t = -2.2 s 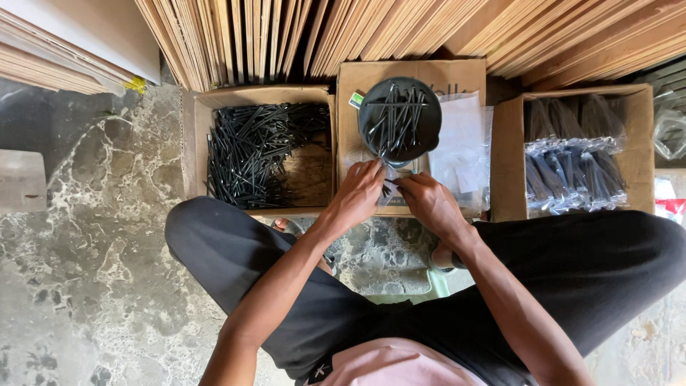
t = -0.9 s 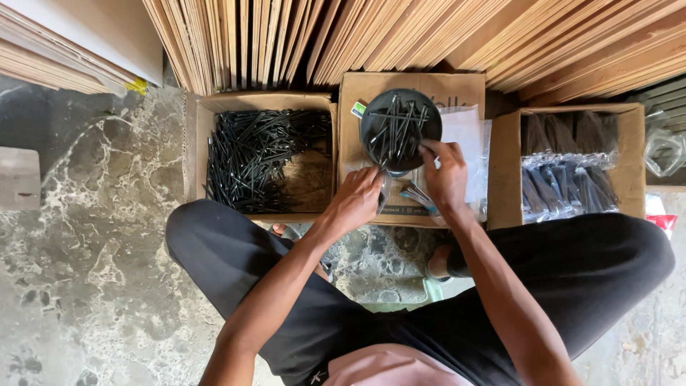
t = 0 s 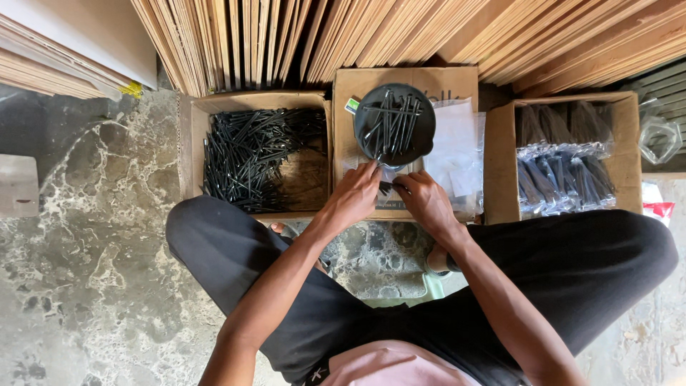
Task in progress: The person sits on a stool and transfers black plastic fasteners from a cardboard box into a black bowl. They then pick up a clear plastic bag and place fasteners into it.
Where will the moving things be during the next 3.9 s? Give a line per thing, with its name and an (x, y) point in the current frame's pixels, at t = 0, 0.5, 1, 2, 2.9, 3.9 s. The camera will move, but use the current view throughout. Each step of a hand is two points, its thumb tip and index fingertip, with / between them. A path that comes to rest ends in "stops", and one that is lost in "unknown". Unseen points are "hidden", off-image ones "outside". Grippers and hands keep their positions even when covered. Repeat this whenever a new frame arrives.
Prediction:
right hand: (396, 189)/(396, 185) (391, 177)/(399, 175) (385, 156)/(385, 148) (402, 151)/(402, 147) (398, 199)/(399, 193) (395, 194)/(396, 193)

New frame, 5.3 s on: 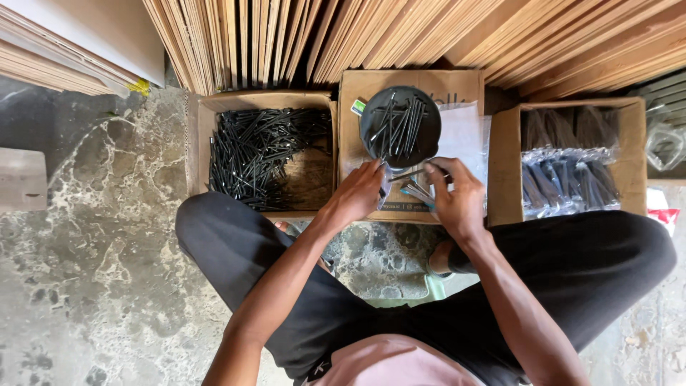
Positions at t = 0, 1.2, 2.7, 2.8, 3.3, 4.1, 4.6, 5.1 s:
black plastic fastener: (408, 175) (395, 192) hidden hidden hidden hidden hidden hidden
black plastic fastener: hidden hidden hidden hidden hidden hidden (418, 165) (394, 189)
right hand: (428, 167)/(426, 166) (392, 202)/(396, 199) (388, 197)/(383, 189) (392, 194)/(387, 186) (405, 176)/(403, 172) (389, 151)/(403, 139) (441, 169)/(432, 165) (402, 199)/(402, 196)

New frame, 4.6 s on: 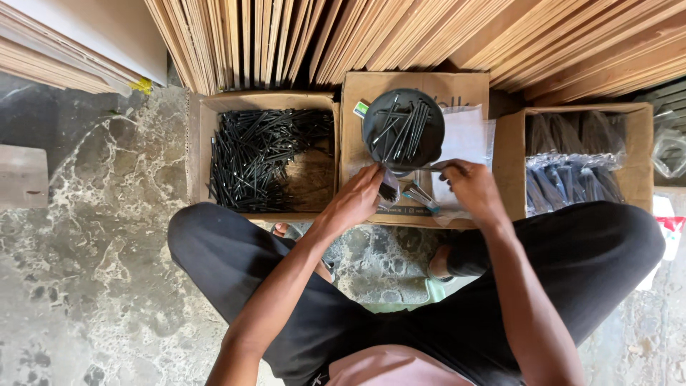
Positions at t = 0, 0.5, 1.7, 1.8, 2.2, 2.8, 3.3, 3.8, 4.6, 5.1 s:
black plastic fastener: (422, 168) (397, 193) hidden hidden hidden hidden hidden hidden hidden hidden
right hand: (446, 173)/(436, 169) (405, 203)/(405, 199) (391, 165)/(389, 156) (389, 162)/(393, 158) (405, 158)/(410, 143) (404, 157)/(408, 147) (417, 187)/(413, 187) (391, 208)/(393, 209) (413, 170)/(413, 165) (401, 160)/(391, 145)

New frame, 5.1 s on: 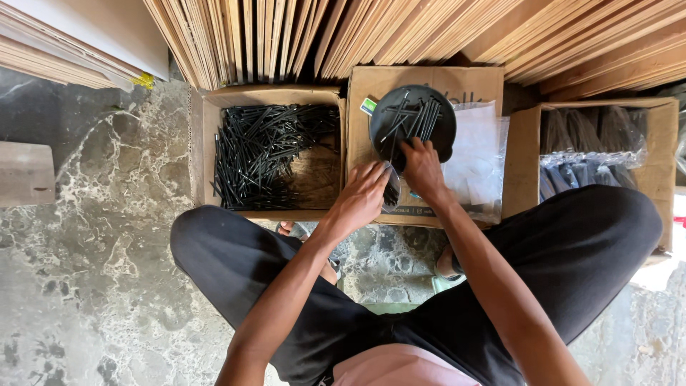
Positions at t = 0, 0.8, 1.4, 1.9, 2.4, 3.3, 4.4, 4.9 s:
right hand: (410, 161)/(400, 146) (397, 201)/(393, 191) (410, 179)/(406, 170) (395, 157)/(394, 151) (408, 174)/(408, 164) (405, 188)/(402, 182) (415, 162)/(412, 157) (395, 194)/(392, 183)

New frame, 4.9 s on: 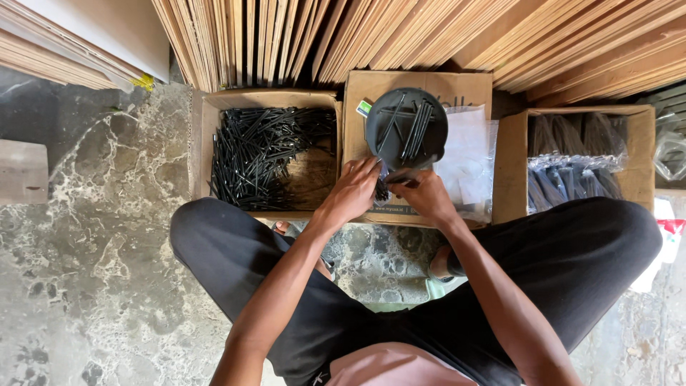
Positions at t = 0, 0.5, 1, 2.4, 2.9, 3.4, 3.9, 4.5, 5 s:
black plastic fastener: hidden hidden hidden (415, 171) (391, 185) (384, 192) hidden hidden hidden
right hand: (390, 188)/(387, 177) (391, 186)/(388, 179) (396, 185)/(393, 178) (425, 174)/(414, 169) (396, 190)/(399, 186) (384, 198)/(380, 192) (418, 161)/(417, 154) (417, 154)/(426, 140) (428, 172)/(428, 171)

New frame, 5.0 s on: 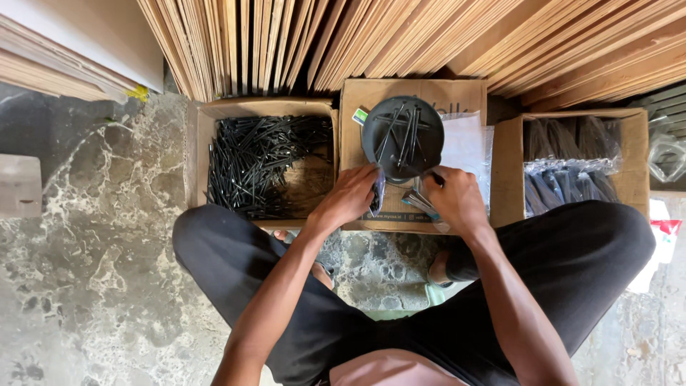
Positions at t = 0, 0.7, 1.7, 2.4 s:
right hand: (425, 182)/(424, 180) (381, 211)/(380, 208) (394, 162)/(398, 155) (377, 191)/(377, 181)

